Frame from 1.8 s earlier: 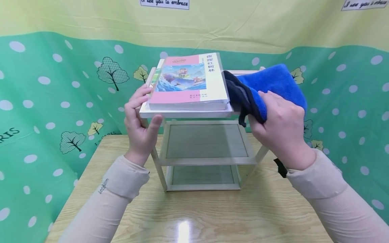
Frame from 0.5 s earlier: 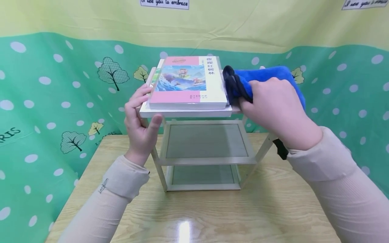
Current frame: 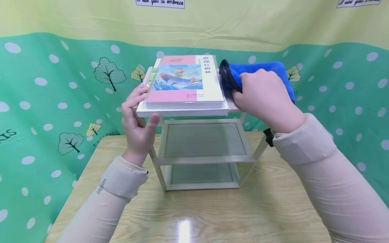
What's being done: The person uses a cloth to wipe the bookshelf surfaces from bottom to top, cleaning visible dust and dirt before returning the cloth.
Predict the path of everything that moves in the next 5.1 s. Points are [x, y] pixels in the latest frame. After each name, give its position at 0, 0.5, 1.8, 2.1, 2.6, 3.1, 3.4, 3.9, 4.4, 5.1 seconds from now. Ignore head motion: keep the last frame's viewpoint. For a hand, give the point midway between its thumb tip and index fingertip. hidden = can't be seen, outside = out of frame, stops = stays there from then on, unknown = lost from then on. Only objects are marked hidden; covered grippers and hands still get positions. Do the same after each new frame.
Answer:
blue and black cloth: [257, 76] [253, 71] [252, 69] [251, 70] [253, 70] [254, 72] [255, 73] [256, 75] [254, 77] [252, 81]
right hand: [240, 92] [235, 85] [232, 83] [234, 84] [238, 85] [244, 90] [244, 93] [245, 96] [249, 97] [255, 100]

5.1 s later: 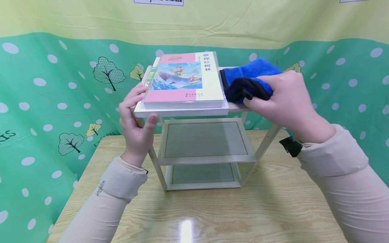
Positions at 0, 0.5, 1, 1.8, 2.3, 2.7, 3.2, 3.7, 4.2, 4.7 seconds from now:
blue and black cloth: [253, 80] [252, 83] [250, 78] [255, 68] [253, 66] stops
right hand: [256, 99] [261, 100] [250, 96] [237, 85] [232, 81] [230, 78] [227, 76] [228, 75] [229, 76] [231, 77]

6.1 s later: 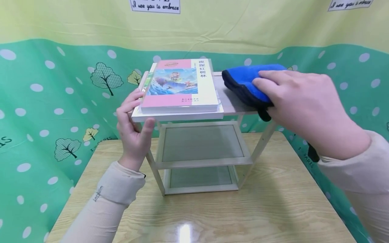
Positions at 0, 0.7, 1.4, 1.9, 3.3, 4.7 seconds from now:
blue and black cloth: [254, 84] [287, 85] [292, 102] [287, 108] [275, 116] [268, 127]
right hand: [264, 92] [303, 86] [292, 102] [313, 105] [285, 105] [280, 116]

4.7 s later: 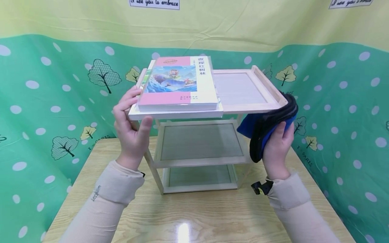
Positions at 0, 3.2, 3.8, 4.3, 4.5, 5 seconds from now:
blue and black cloth: [269, 126] [257, 141] [259, 138] [262, 138] [262, 137] [264, 133]
right hand: [281, 115] [262, 135] [259, 133] [261, 134] [261, 133] [263, 126]

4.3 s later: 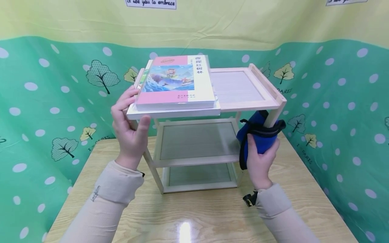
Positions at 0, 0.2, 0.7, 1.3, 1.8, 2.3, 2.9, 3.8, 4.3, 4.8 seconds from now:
blue and black cloth: [260, 136] [260, 135] [262, 131] [265, 124] [263, 129] [256, 139] [260, 141] [261, 156] [258, 161] [252, 166]
right hand: [259, 132] [259, 131] [261, 124] [268, 110] [265, 116] [260, 132] [259, 141] [260, 158] [257, 161] [249, 166]

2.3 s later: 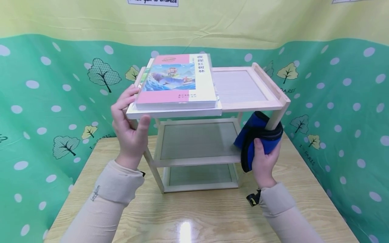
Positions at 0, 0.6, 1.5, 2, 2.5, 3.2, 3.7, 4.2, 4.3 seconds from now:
blue and black cloth: [258, 140] [262, 142] [263, 157] [260, 162] [254, 167] [252, 165] [250, 162] stops
right hand: [262, 132] [262, 142] [261, 159] [259, 162] [250, 167] [248, 160] [247, 156] stops

